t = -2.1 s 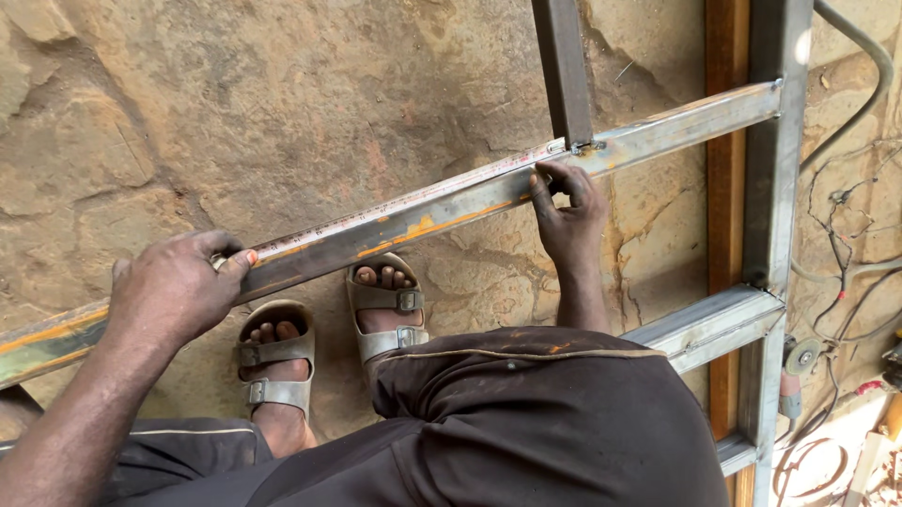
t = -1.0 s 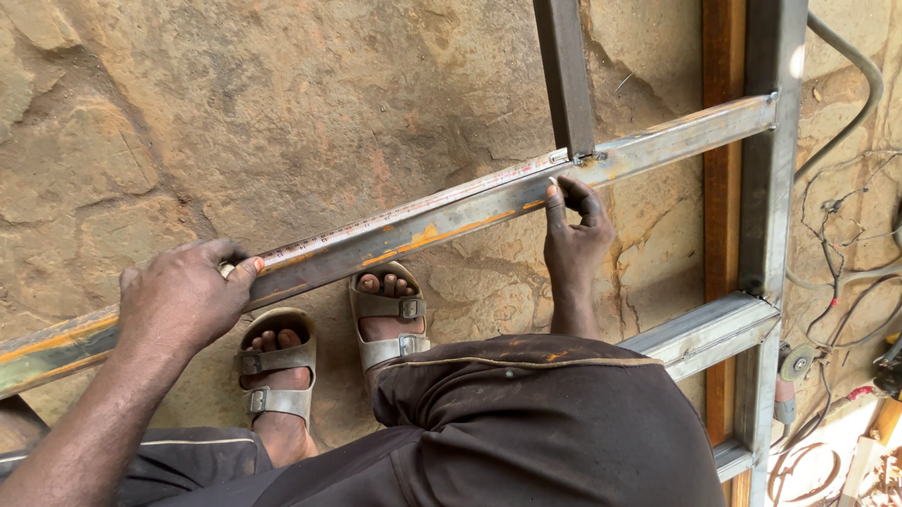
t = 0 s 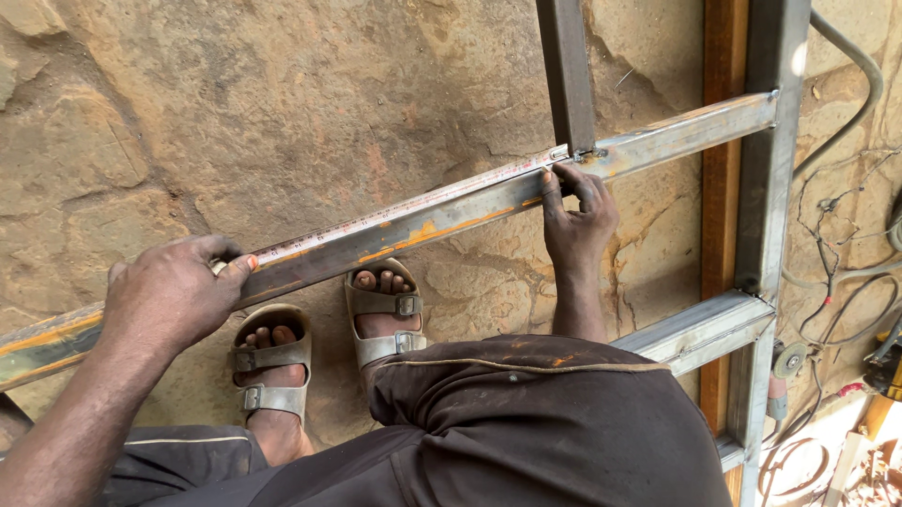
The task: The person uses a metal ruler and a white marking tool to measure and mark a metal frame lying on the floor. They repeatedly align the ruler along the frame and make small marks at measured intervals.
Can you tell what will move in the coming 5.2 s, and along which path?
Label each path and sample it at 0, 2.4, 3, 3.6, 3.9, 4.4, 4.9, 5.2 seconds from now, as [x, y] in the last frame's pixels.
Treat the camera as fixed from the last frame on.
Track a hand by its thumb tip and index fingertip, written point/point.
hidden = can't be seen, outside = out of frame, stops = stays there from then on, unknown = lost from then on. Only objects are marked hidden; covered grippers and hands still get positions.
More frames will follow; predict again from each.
metal measuring tape: [402, 207] [437, 213] [424, 207] [420, 200] [424, 202] [426, 200] [432, 203] [429, 207]
white marking chalk: [551, 170] hidden hidden outside [660, 200] [586, 180] [595, 178] [591, 172]
left hand: [248, 274]/[239, 264] [284, 275]/[267, 262] [269, 269]/[253, 252] [253, 259]/[245, 241] [265, 260]/[255, 248] [276, 257]/[265, 250] [282, 262]/[277, 242] [283, 266]/[276, 249]

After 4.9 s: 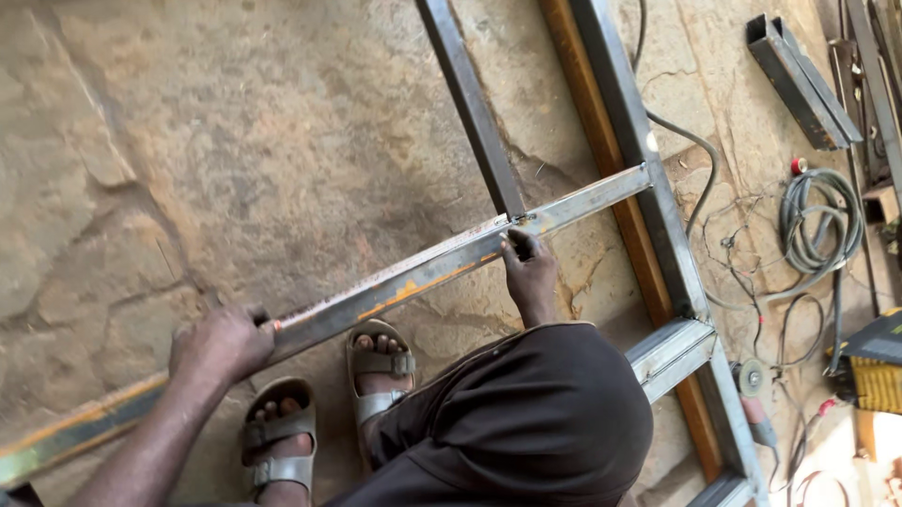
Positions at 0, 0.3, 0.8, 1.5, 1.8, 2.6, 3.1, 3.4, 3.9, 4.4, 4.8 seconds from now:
metal measuring tape: [388, 270] [385, 272] [385, 270] [390, 268] [395, 257] [384, 259] [387, 258] [386, 256] [382, 256] [381, 252] [380, 249]
white marking chalk: [507, 237] [502, 231] [502, 228] [516, 225] [513, 217] [408, 190] [431, 187] [502, 200] [488, 195] [484, 192] [480, 190]
left hand: [270, 327]/[266, 315] [272, 326]/[265, 318] [278, 321]/[268, 318] [280, 321]/[268, 314] [288, 305]/[272, 303] [277, 294]/[256, 300] [274, 295]/[257, 300] [268, 295]/[251, 299] [259, 300]/[240, 305] [257, 293]/[239, 301] [257, 291]/[239, 299]
right hand: [504, 242]/[512, 230] [500, 237]/[504, 225] [500, 231]/[502, 224] [514, 230]/[521, 221] [511, 224]/[516, 213] [415, 204]/[412, 189] [435, 201]/[437, 186] [497, 206]/[504, 195] [486, 201]/[492, 190] [483, 197]/[487, 188] [482, 196]/[484, 186]

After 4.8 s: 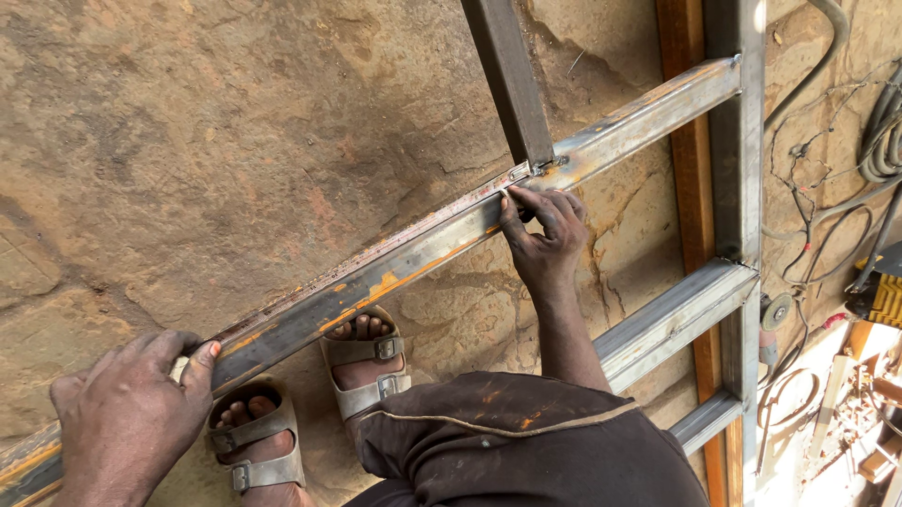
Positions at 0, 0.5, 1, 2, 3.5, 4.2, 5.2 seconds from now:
white marking chalk: [505, 193] [502, 191] [520, 208] [512, 209] [538, 216] [525, 215] [515, 208]
right hand: [507, 200]/[512, 188] [503, 202]/[508, 193] [523, 209]/[525, 209] [509, 216]/[521, 203] [529, 222]/[540, 211] [519, 221]/[527, 206] [514, 215]/[518, 199]

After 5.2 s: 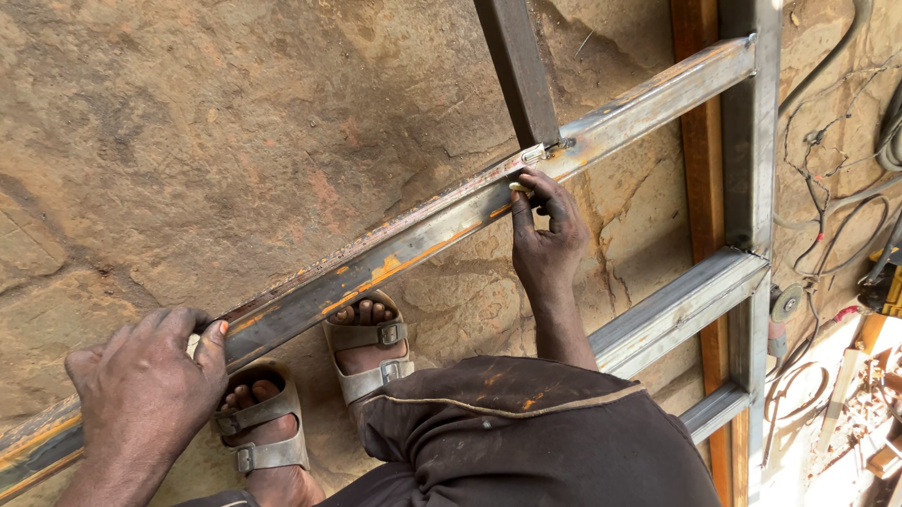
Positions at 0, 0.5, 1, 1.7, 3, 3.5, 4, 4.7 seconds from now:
metal measuring tape: [376, 235] [373, 237] [331, 259] stops
white marking chalk: [517, 187] [517, 188] [527, 162] [519, 149] [523, 152] [519, 155] [473, 196] [439, 207]
left hand: [218, 334]/[197, 335] [210, 337]/[189, 337] [143, 368]/[132, 355] [151, 369]/[135, 363] [151, 371]/[137, 358] [147, 370]/[134, 360] stops
right hand: [516, 194]/[520, 178] [516, 196]/[521, 181] [521, 170]/[524, 155] [515, 158]/[521, 139] [516, 161]/[521, 145] [514, 163]/[520, 147] [472, 208]/[480, 185] [435, 221]/[447, 209]

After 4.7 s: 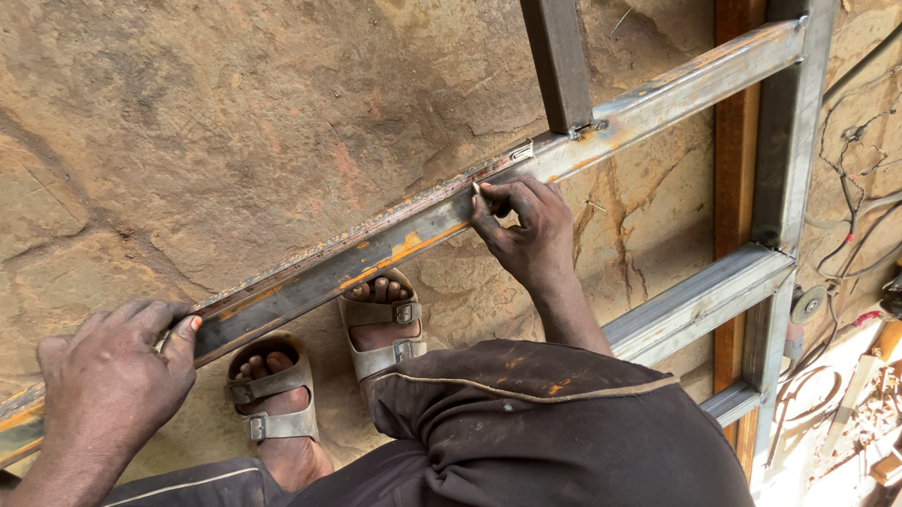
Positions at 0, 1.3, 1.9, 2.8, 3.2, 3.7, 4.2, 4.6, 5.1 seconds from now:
metal measuring tape: [357, 231] [353, 230] [352, 228] [356, 234] [355, 233] [356, 234] [357, 236] [345, 217] [320, 273]
white marking chalk: [476, 187] [504, 190] [511, 186] hidden hidden hidden hidden hidden hidden
left hand: [190, 330]/[176, 317] [183, 331]/[172, 316] [182, 330]/[171, 316] [189, 335]/[177, 325] [190, 334]/[179, 327] [192, 334]/[178, 328] [199, 336]/[184, 328] [196, 329]/[176, 329] [191, 349]/[191, 332]
right hand: [472, 201]/[484, 190] [501, 197]/[512, 198] [509, 193]/[515, 197] [347, 350]/[353, 338] [348, 347]/[357, 336] [349, 347]/[358, 336] [349, 345]/[354, 335] [348, 346]/[349, 338] [526, 243]/[533, 230]

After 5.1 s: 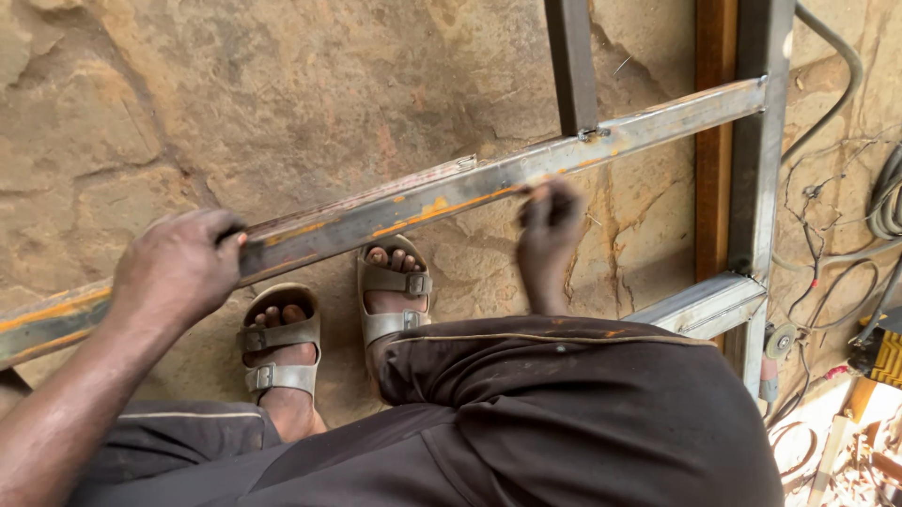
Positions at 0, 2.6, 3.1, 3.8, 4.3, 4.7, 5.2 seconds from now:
metal measuring tape: [358, 199] [395, 182] [397, 180] [384, 191] stops
white marking chalk: hidden hidden hidden [633, 155] [571, 178] [538, 161] [493, 174]
left hand: [238, 239]/[236, 231] [264, 217]/[273, 211] [260, 218]/[274, 213] [263, 229]/[265, 220] stops

